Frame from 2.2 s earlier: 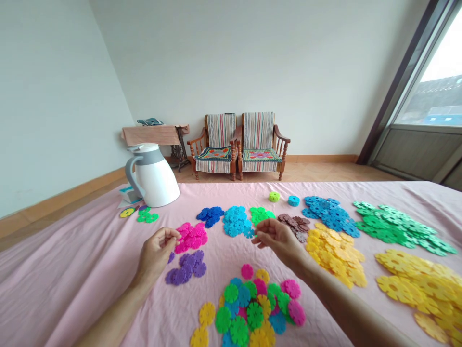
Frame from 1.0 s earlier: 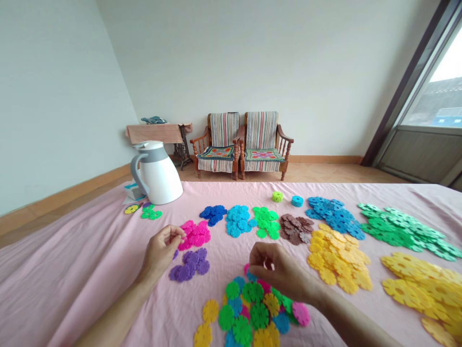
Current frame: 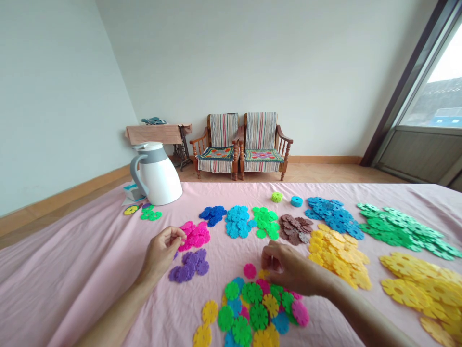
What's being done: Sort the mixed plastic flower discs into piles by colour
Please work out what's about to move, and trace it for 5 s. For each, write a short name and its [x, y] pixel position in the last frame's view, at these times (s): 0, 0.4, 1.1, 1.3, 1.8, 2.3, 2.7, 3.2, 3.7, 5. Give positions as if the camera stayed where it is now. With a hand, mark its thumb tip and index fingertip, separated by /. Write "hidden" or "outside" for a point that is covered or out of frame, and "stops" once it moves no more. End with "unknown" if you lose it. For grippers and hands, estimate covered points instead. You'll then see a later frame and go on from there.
pink flower disc: [296, 294] [296, 294] [296, 294] [296, 294] [296, 294] [291, 288] [278, 271] [267, 271] [259, 273] hidden
left hand: [183, 239]/[183, 238] [183, 239]/[184, 239] [184, 239]/[184, 239] [184, 239]/[185, 239] [185, 239]/[186, 239] [183, 238]/[184, 238] [190, 242]/[193, 241] [266, 272]/[265, 275] [260, 276]/[259, 277] [232, 254]/[237, 250]
right hand: [273, 276]/[267, 272] [277, 282]/[269, 277] [271, 270]/[268, 268] [269, 264]/[268, 269] [325, 249]/[327, 257] [301, 290]/[294, 288] [281, 274]/[284, 274] [271, 271]/[274, 272] [267, 277]/[271, 280] [279, 261]/[281, 266]

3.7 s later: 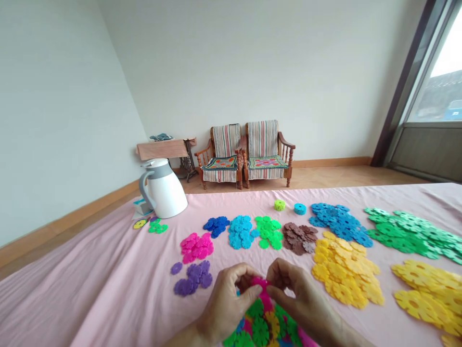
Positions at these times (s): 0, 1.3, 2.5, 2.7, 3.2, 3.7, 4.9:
pink flower disc: [253, 283] [253, 283] [238, 271] [202, 237] hidden hidden hidden
pink flower disc: [263, 297] [263, 297] [263, 297] [263, 297] [263, 297] [261, 302] [251, 305]
left hand: [262, 288]/[262, 289] [235, 265]/[240, 262] [237, 268]/[237, 269] [204, 236]/[204, 238] [232, 260]/[237, 262] [262, 314]/[267, 304] [256, 322]/[259, 312]
right hand: [269, 288]/[273, 292] [283, 272]/[285, 277] stops

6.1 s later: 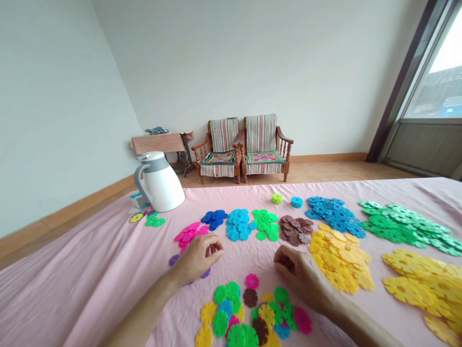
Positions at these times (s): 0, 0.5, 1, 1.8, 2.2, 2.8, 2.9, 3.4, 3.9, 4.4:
green flower disc: [233, 290] [232, 293] [225, 288] [250, 277] [251, 276] [270, 260] [276, 258] [272, 241] hidden hidden
left hand: [222, 252]/[222, 255] [222, 304]/[226, 290] [231, 301]/[239, 289] [242, 280]/[244, 286] [245, 278]/[247, 285] [245, 265]/[246, 275] [243, 261]/[243, 272] [243, 260]/[248, 259] [257, 230]/[258, 223] [247, 227]/[252, 228]
right hand: [280, 266]/[280, 271] [281, 267]/[281, 271] [280, 266]/[280, 271] [278, 267]/[279, 273] [273, 275]/[271, 278] [272, 264]/[273, 270] [276, 256]/[278, 262] [279, 254]/[275, 257] stops

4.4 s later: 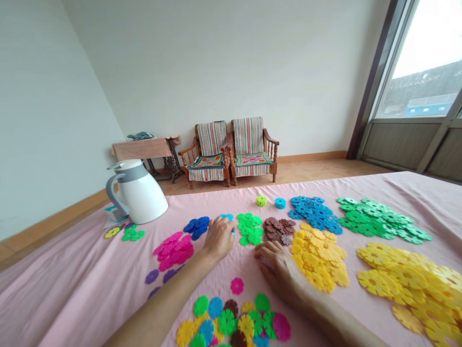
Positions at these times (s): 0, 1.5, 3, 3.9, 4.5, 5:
green flower disc: [201, 306] [227, 265] hidden hidden hidden hidden
green flower disc: [227, 322] [227, 322] [231, 319] [243, 231] hidden hidden
left hand: [231, 234]/[236, 234] [225, 267]/[226, 262] [223, 334]/[235, 319] [244, 233]/[241, 231] [195, 257]/[195, 257] unknown
right hand: [262, 261]/[255, 262] [260, 265]/[252, 262] [262, 267]/[252, 262] [262, 266]/[253, 262] [271, 300]/[261, 295] [271, 299]/[265, 295]

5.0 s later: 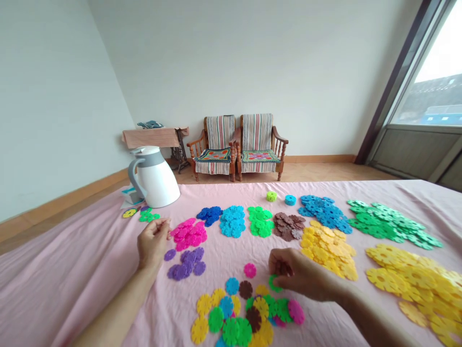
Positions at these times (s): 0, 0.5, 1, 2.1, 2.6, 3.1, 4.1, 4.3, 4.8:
green flower disc: [276, 283] [267, 228] hidden hidden hidden hidden hidden hidden hidden
green flower disc: [282, 307] [282, 307] [273, 298] [268, 234] hidden hidden hidden hidden hidden
green flower disc: hidden hidden hidden [256, 310] [256, 310] [257, 299] hidden hidden hidden
green flower disc: hidden hidden hidden [282, 313] [282, 313] [282, 313] [282, 307] [274, 285] [264, 244]
yellow flower disc: [261, 307] [261, 307] [260, 298] [261, 264] stops
right hand: [283, 284]/[277, 280] [266, 233]/[263, 235] [264, 313]/[250, 306] [270, 233]/[269, 234] [265, 311]/[255, 301] [266, 299]/[260, 293] [291, 308]/[282, 298] [284, 285]/[283, 281] [263, 248]/[263, 252]

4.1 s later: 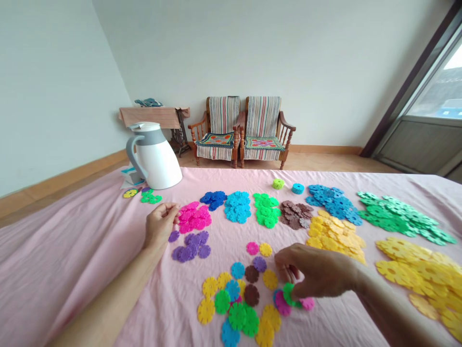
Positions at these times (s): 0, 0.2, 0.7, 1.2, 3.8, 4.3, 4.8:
pink flower disc: [307, 302] [307, 302] [307, 302] [307, 302] [307, 302] [305, 293] [292, 272]
green flower disc: [290, 293] [282, 271] [271, 231] [273, 224] hidden hidden hidden
yellow flower disc: [266, 250] [266, 250] [266, 250] [266, 250] [331, 262] hidden hidden
left hand: [181, 208]/[179, 208] [181, 207]/[179, 209] [183, 208]/[181, 209] [215, 229]/[219, 228] unknown
right hand: [298, 294]/[289, 284] [292, 272]/[291, 268] [270, 235]/[269, 239] [281, 243]/[278, 246] [314, 268]/[311, 268] [316, 302]/[308, 292] [299, 273]/[301, 275]

